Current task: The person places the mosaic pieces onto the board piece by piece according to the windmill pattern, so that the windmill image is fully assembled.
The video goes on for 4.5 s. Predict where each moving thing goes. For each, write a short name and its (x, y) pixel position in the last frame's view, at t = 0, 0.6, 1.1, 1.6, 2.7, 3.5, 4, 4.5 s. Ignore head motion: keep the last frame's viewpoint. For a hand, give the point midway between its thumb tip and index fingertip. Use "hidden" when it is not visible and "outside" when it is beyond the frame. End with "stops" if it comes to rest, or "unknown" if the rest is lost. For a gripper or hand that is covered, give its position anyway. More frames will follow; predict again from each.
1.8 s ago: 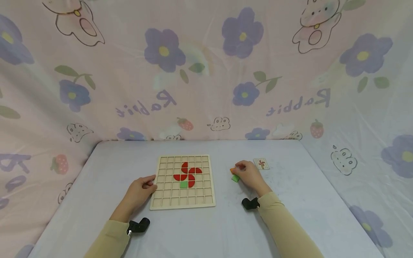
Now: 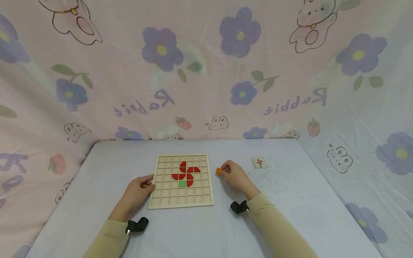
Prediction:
orange square mosaic tile: (219, 171) (197, 181) (184, 189) stops
right hand: (223, 172) (200, 182) (188, 190) (185, 192) (193, 185) (227, 173) (235, 177) (236, 180)

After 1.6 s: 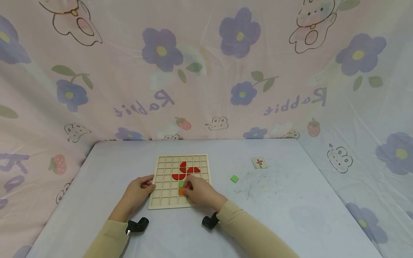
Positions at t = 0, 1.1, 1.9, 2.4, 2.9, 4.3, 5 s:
green square mosaic tile: (234, 178) (234, 178) hidden hidden (233, 177) (229, 174) (203, 180)
right hand: (185, 192) (193, 185) (227, 173) (235, 177) (236, 180) (232, 177) (206, 181)

